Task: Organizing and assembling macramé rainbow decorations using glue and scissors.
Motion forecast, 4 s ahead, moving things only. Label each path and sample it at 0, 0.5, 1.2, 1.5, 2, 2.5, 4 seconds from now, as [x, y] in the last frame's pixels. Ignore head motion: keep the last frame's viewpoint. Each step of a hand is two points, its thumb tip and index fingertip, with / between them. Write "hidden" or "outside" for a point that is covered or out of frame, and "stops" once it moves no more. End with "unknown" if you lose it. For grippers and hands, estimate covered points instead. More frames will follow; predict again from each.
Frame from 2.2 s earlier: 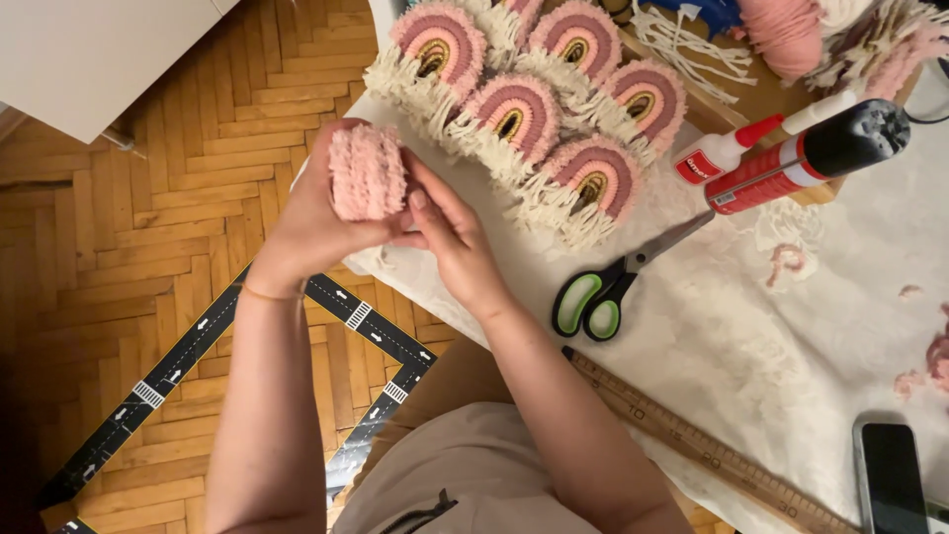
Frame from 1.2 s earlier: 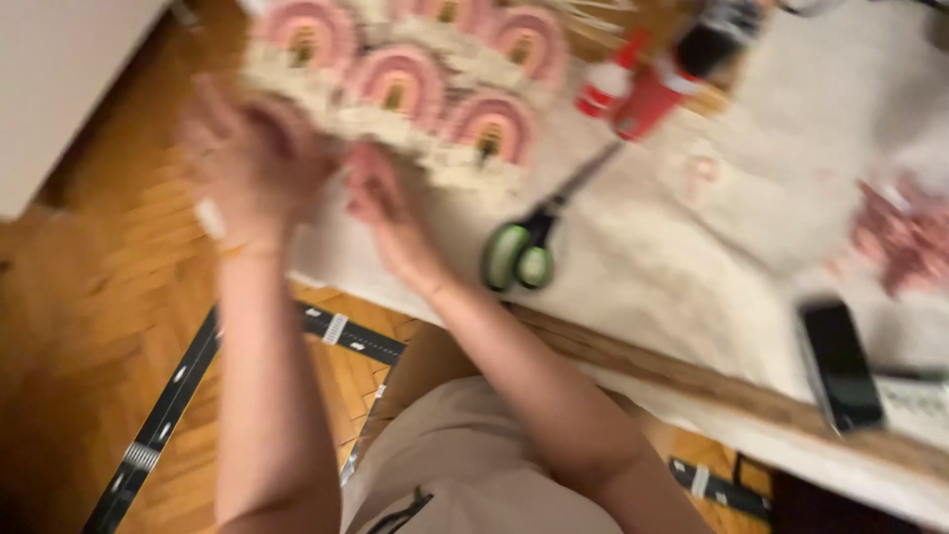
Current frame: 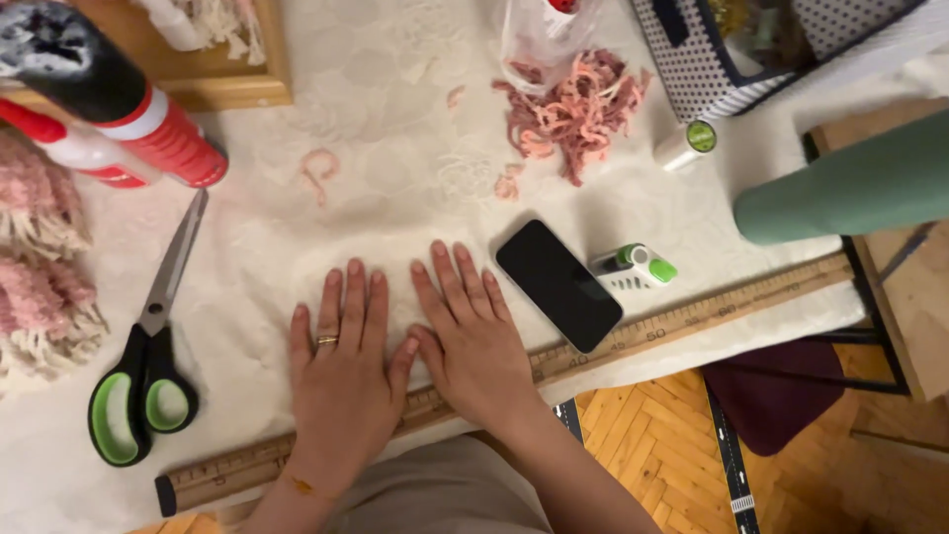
large red spray can: [562, 6] [562, 6] [562, 6] [562, 6] [562, 6] [562, 6] outside
clear plastic bag: [546, 42] [546, 42] [546, 42] [546, 42] [546, 42] [546, 42] outside
left hand: [411, 342]/[375, 277] [410, 345]/[389, 280] [394, 345]/[341, 277] [386, 359]/[348, 282] [365, 345]/[319, 270] [380, 348]/[343, 275] outside
right hand: [418, 331]/[419, 265] [420, 330]/[418, 267] [417, 333]/[414, 269] [418, 335]/[415, 271] [418, 334]/[415, 271] [416, 335]/[413, 271] outside

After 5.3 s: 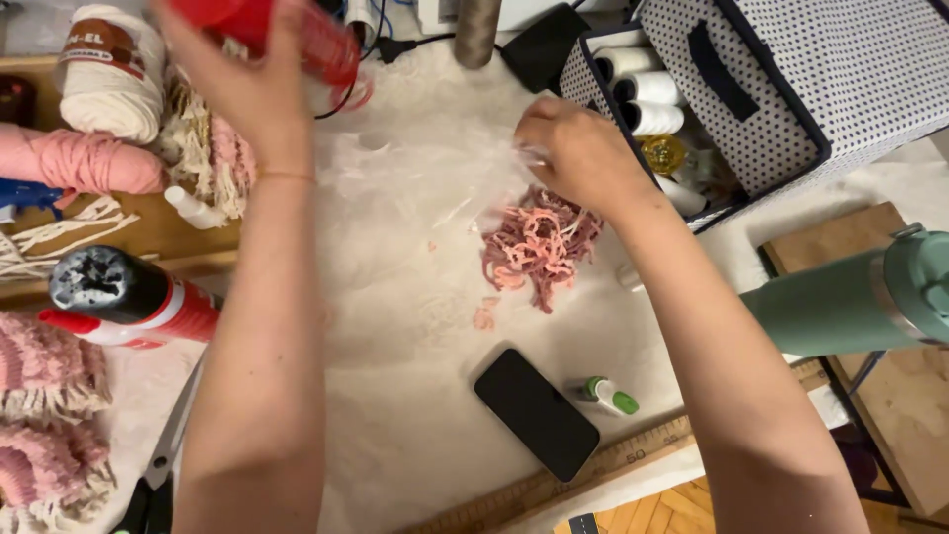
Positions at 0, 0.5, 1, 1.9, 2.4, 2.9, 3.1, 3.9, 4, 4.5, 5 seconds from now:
large red spray can: [282, 33] [261, 51] [379, 117] [368, 161] [354, 141] [287, 77] [300, 118] [314, 213] stops
clear plastic bag: [430, 171] [436, 212] [429, 488] stops
red plastic cap ring: [356, 92] [365, 111] [518, 144] [500, 124] [529, 83] [443, 179] [426, 222] [382, 318] [381, 322] [375, 325] [404, 293]
red spray can with black cap: [141, 297] [141, 297] [141, 297] [141, 297] [141, 297] [141, 297] [141, 297] [265, 255] [314, 209] [327, 154] [327, 154]
white glue bottle with red nozzle: [104, 331] [104, 331] [104, 331] [104, 331] [104, 331] [104, 331] [104, 331] [104, 331] [104, 331] [104, 331] [155, 295]
left hand: [292, 7]/outside [259, 18]/[154, 6] [275, 101]/[286, 72] [323, 164]/[312, 144] [313, 142]/[289, 116] [352, 123]/[221, 66] [356, 173]/[228, 106] [240, 265]/[205, 223] [283, 216]/[259, 169] [296, 232]/[180, 148] [180, 292]/[145, 290]
right hand: [530, 162]/[518, 135] [570, 189]/[532, 171] [463, 207]/[527, 80] [463, 108]/[486, 55] [551, 58]/[510, 56] [431, 150]/[433, 154] [389, 221]/[409, 218] [360, 326]/[377, 305] [363, 325]/[374, 296] [370, 335]/[369, 296] [387, 287]/[395, 259]

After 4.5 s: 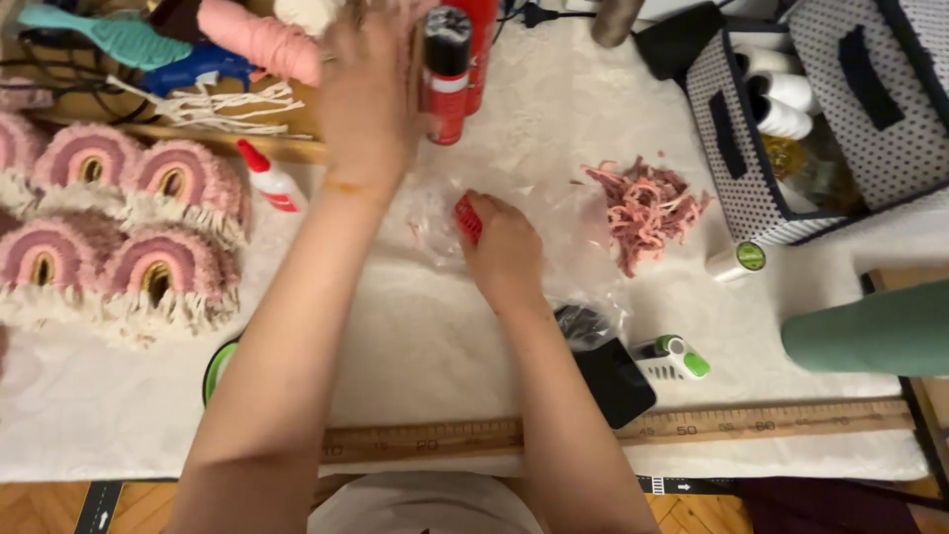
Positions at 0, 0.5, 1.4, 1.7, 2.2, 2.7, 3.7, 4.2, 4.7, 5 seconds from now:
clear plastic bag: [556, 260] [556, 260] [556, 260] [556, 260] [521, 281] [460, 279] outside outside outside outside
red plastic cap ring: [469, 220] [505, 190] [524, 172] [387, 188] [427, 254] [391, 258] [678, 503] outside outside outside
white glue bottle with red nozzle: [274, 181] [305, 140] [491, 92] [491, 92] [491, 92] [491, 92] [491, 92] [491, 92] [491, 92] hidden
pile of pink yarn scraps: [647, 209] [647, 209] [647, 209] [647, 209] [647, 209] [647, 209] [647, 209] [647, 209] [609, 230] [620, 246]
left hand: [425, 118]/[368, 7] [327, 140]/[307, 126] [541, 148]/[542, 104] [372, 179]/[387, 167] [421, 240]/[419, 221] [376, 240]/[379, 227] [666, 501]/[677, 495] [690, 502]/[703, 519] [676, 205]/[640, 200] [636, 298]/[655, 244]
right hand: [462, 227]/[469, 193] [496, 175]/[502, 161] [555, 160]/[543, 155] [500, 234]/[539, 216] [547, 305]/[555, 281] [564, 251]/[620, 201] outside outside outside/[852, 533] outside/[843, 529]

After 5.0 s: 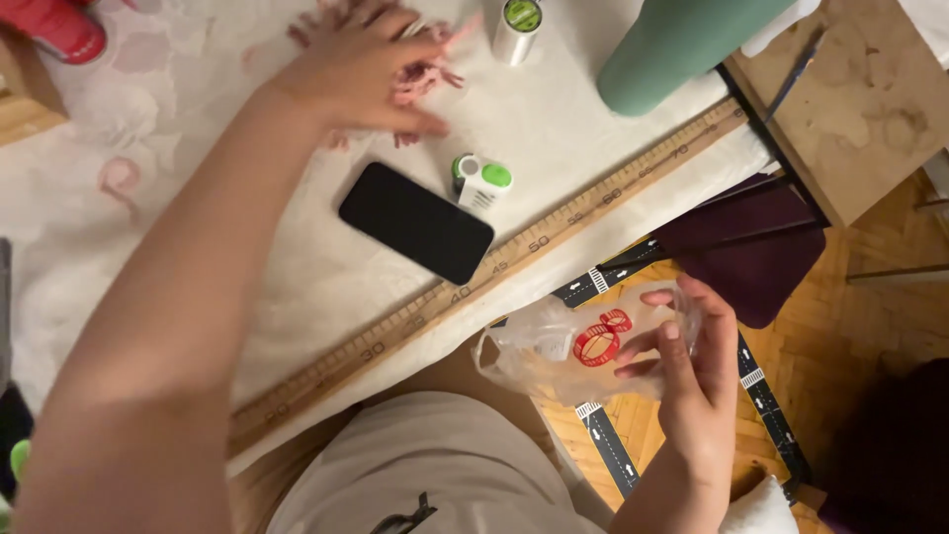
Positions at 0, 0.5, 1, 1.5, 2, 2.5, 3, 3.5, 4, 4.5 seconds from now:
clear plastic bag: [578, 349] [573, 357] [554, 350] [557, 367] [545, 372] [459, 415] [430, 368] [435, 356] [447, 375] [448, 471]
red plastic cap ring: [601, 340] [594, 360] [586, 362] [592, 388] [581, 398] [529, 388] [484, 379] [487, 384] hidden hidden
pile of pink yarn scraps: [393, 74] [353, 73] [323, 132] [307, 220] [218, 316] [237, 386] [104, 431] outside outside [192, 415]
left hand: [438, 134]/[433, 53] [348, 78]/[345, 63] [331, 44]/[329, 87] [298, 128]/[314, 159] [191, 272]/[224, 236] [215, 374]/[248, 324] [32, 420]/[93, 356] outside outside outside/[195, 338]
right hand: [669, 327]/[683, 281] [663, 325]/[680, 279] [647, 316]/[663, 268] [637, 333]/[650, 284] [613, 343]/[620, 291] [408, 287]/[348, 240] [412, 147]/[406, 186] [391, 164]/[399, 183] [313, 236]/[355, 163] [261, 500]/[242, 426]

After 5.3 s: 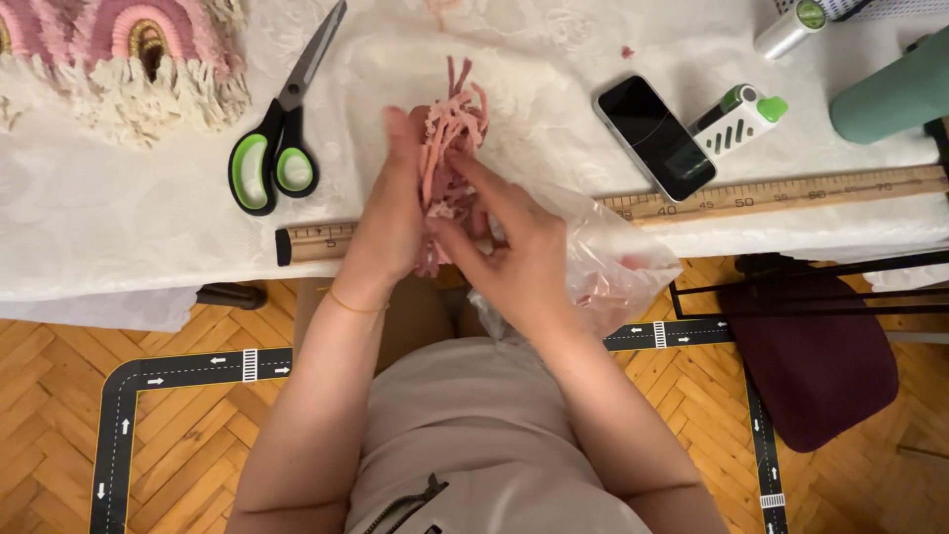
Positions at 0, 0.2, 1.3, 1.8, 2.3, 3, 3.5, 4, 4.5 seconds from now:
clear plastic bag: [601, 267] [602, 269] [551, 297] [693, 304] [751, 289] [746, 275] [730, 255] [699, 249] [701, 243]
red plastic cap ring: [596, 289] [598, 296] hidden [688, 295] hidden hidden hidden hidden hidden
pile of pink yarn scraps: [449, 163] [458, 168] [461, 188] [600, 305] [733, 292] [761, 275] [736, 256] [714, 248] [725, 237]
curled pink yarn piece: [440, 7] [440, 7] [440, 7] [440, 7] [440, 7] [440, 7] outside hidden hidden
left hand: [380, 112]/[475, 138] [444, 131]/[472, 129] [459, 154]/[475, 114] [626, 273]/[648, 266] [787, 354]/[779, 356] [634, 51]/[640, 35] outside outside outside
right hand: [438, 223]/[459, 154] [453, 205]/[467, 151] [522, 213]/[557, 152] [781, 271]/[777, 240] [787, 347]/[775, 320] [839, 281]/[833, 259] [772, 264]/[759, 239] [758, 235]/[752, 209] [767, 232]/[760, 208]

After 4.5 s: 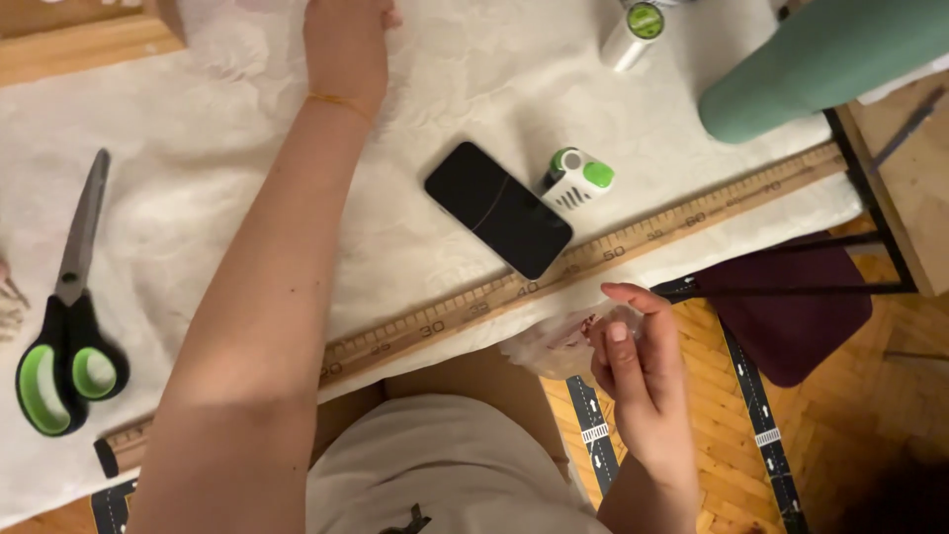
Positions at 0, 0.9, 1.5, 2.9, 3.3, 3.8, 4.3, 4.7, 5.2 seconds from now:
clear plastic bag: [556, 341] [657, 399] [686, 411] [698, 414] [703, 412] [738, 410] [699, 395] [707, 397] [693, 376]
red plastic cap ring: hidden hidden [669, 421] [676, 413] [672, 405] [671, 393] [671, 381] hidden hidden
pile of pink yarn scraps: [578, 331] [667, 388] [714, 414] [724, 417] [721, 416] [747, 435] [715, 407] [710, 394] [716, 391]
thin blue brush: [909, 126] [909, 126] [909, 126] hidden [730, 399] [716, 413] [771, 414] hidden hidden
white glue bottle with red cap: hidden hidden hidden hidden hidden hidden hidden [787, 383] [696, 370]
left hand: [388, 16]/[384, 17] [641, 355]/[629, 355] [804, 280]/[776, 277] unknown
right hand: [615, 327]/[610, 292] [718, 389]/[713, 345] [799, 417]/[802, 380] [797, 425]/[802, 388] [834, 427]/[817, 392] [846, 445]/[822, 391] [834, 436]/[825, 395] [906, 449]/[829, 379] [871, 434]/[789, 361]

